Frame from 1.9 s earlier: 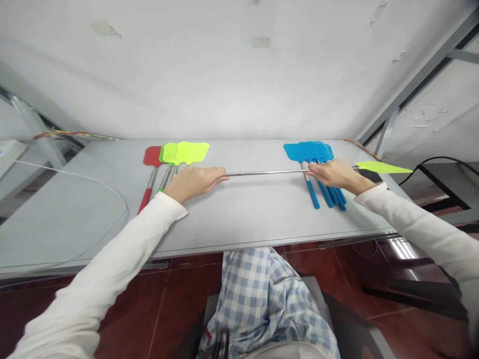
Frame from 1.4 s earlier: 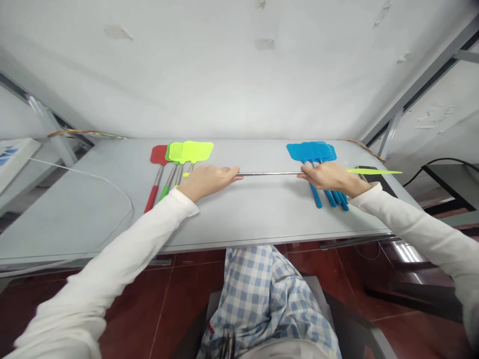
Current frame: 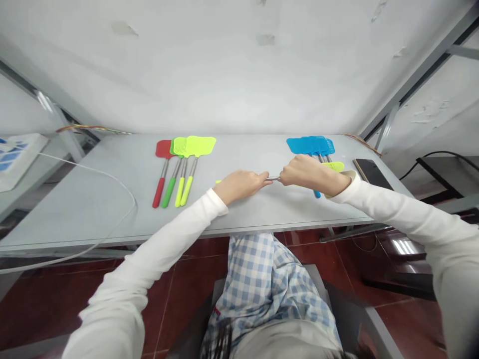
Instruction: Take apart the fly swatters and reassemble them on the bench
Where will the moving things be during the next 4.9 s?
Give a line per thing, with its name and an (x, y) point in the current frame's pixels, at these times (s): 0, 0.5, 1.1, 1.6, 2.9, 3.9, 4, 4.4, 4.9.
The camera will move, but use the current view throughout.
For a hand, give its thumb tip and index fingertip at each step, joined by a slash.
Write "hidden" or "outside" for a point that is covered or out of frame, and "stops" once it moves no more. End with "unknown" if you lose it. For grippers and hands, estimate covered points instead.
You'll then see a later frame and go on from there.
yellow fly swatter: (277, 178) (266, 180) (248, 155) (289, 156) (304, 147) stops
yellow fly swatter: (194, 166) (194, 166) (194, 166) (194, 166) (259, 155) (260, 156) (262, 157) (263, 156) (261, 148)
left hand: (270, 186)/(260, 183) (260, 185)/(248, 182) (249, 161)/(256, 163) (232, 172)/(227, 161) (245, 156)/(249, 152) (264, 159)/(262, 154) (263, 160)/(264, 154) (262, 156)/(260, 153) (246, 150)/(243, 147)
right hand: (288, 172)/(295, 184) (294, 171)/(297, 174) (268, 146)/(270, 145) (284, 173)/(285, 183) (277, 157)/(278, 155) (276, 158)/(271, 154) (276, 157)/(271, 156) (276, 155)/(271, 153) (283, 149)/(281, 148)

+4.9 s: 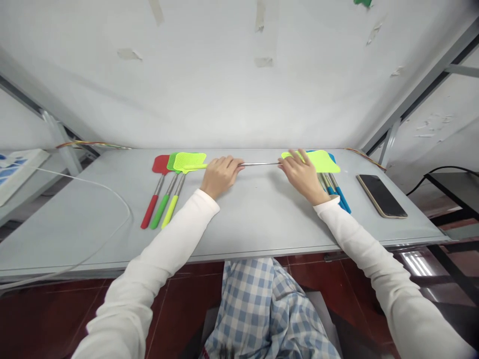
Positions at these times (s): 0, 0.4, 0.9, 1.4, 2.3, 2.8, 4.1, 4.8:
yellow fly swatter: (260, 164) (276, 177) (279, 165) (277, 160) (275, 176) (264, 169) (264, 175) (267, 165)
left hand: (244, 168)/(241, 164) (259, 181)/(253, 179) (234, 170)/(223, 173) (229, 168)/(221, 169) (262, 180)/(253, 181) (243, 172)/(234, 173) (263, 180)/(256, 178) (237, 165)/(236, 164)
right hand: (283, 166)/(281, 165) (269, 180)/(277, 178) (296, 165)/(305, 170) (306, 158)/(304, 161) (266, 180)/(264, 175) (288, 170)/(288, 172) (273, 177)/(269, 176) (282, 166)/(282, 168)

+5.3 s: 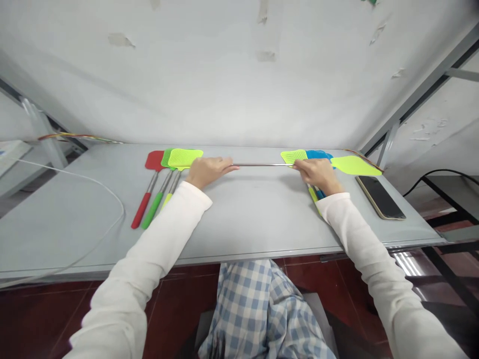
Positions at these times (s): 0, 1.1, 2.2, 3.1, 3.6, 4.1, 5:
yellow fly swatter: (277, 165) (270, 165) (251, 169) (242, 146) (233, 154) (276, 175) (292, 178)
yellow fly swatter: (177, 179) (177, 179) (177, 179) (177, 179) (177, 179) (177, 179) (226, 176)
left hand: (239, 170)/(223, 172) (235, 169)/(225, 172) (246, 172)/(244, 170) (238, 156)/(237, 157) (246, 160)/(239, 167) (222, 163)/(223, 167) (219, 192)/(216, 185)
right hand: (297, 167)/(296, 170) (301, 165)/(300, 169) (289, 159)/(294, 151) (295, 158)/(305, 137) (253, 196)/(258, 192) (282, 193)/(285, 202) (278, 186)/(274, 174)

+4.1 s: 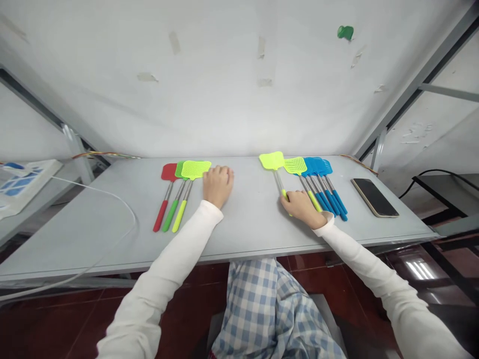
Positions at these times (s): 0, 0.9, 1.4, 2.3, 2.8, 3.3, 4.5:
yellow fly swatter: (278, 179) (291, 182) stops
yellow fly swatter: (188, 189) (234, 182) (268, 181) (263, 165) (273, 176) (270, 167) (278, 171)
left hand: (230, 171)/(231, 174) (228, 196)/(226, 190) (265, 183)/(259, 182) (237, 170)/(232, 174) (257, 179)/(251, 176) (229, 172)/(220, 177) (250, 178)/(236, 183)
right hand: (284, 195)/(288, 204) (280, 189)/(276, 179) (272, 182)/(273, 181) (296, 163)/(294, 164) (282, 176)/(281, 177) (307, 166)/(304, 168) (287, 169)/(285, 172)

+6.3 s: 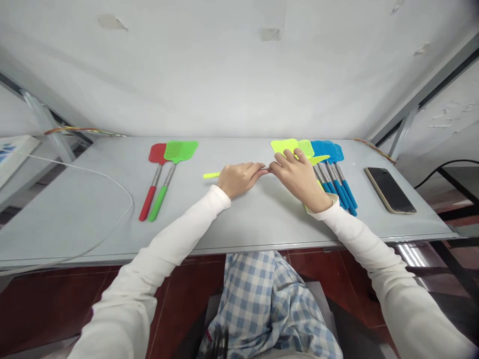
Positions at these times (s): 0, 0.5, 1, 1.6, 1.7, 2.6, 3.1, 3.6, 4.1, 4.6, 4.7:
yellow fly swatter: (266, 169) (261, 164) (265, 163) (272, 154) (274, 156) (280, 144) (279, 148) (292, 148) (293, 158) (268, 153) (269, 154)
left hand: (266, 172)/(261, 168) (259, 168)/(258, 163) (257, 164)/(254, 163) (242, 158)/(241, 155) (246, 161)/(245, 156) (207, 149)/(203, 156) (191, 140)/(191, 154) (205, 143)/(204, 156) (229, 148)/(228, 158) (206, 143)/(206, 153) (213, 145)/(212, 155)
right hand: (274, 169)/(266, 169) (270, 171)/(259, 159) (276, 162)/(272, 161) (284, 155)/(284, 157) (281, 156)/(282, 157) (341, 136)/(336, 139) (318, 145)/(316, 149) (309, 147)/(306, 150) (279, 157)/(279, 162) (292, 152)/(292, 157) (291, 153)/(290, 159)

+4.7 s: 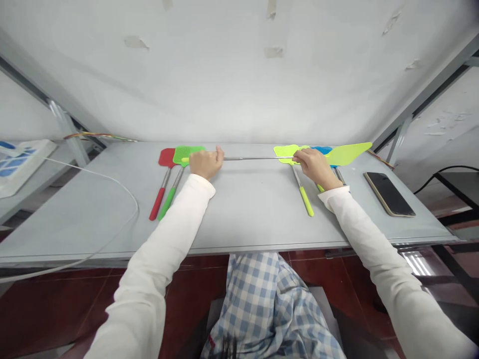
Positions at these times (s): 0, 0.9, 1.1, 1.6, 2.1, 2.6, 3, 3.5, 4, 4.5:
yellow fly swatter: (275, 158) (262, 160) (261, 163) (262, 168) (250, 145) (282, 171) (294, 177) stops
green fly swatter: (178, 177) (178, 177) (178, 177) (178, 177) (178, 177) (178, 177) (178, 177) (178, 177) (203, 174) (275, 167)
left hand: (221, 150)/(219, 160) (236, 152)/(232, 165) (233, 153)/(230, 166) (245, 159)/(240, 171) (243, 152)/(244, 167) (279, 178)/(277, 187) (289, 179)/(281, 185) (250, 169)/(245, 171) (206, 176)/(209, 176) (270, 170)/(270, 167)
right hand: (293, 158)/(293, 163) (293, 155)/(304, 132) (294, 156)/(297, 152) (283, 158)/(287, 160) (302, 149)/(302, 165) (304, 151)/(302, 171) (294, 170)/(292, 170) (291, 171)/(287, 168) (294, 160)/(293, 173) (281, 171)/(273, 167)

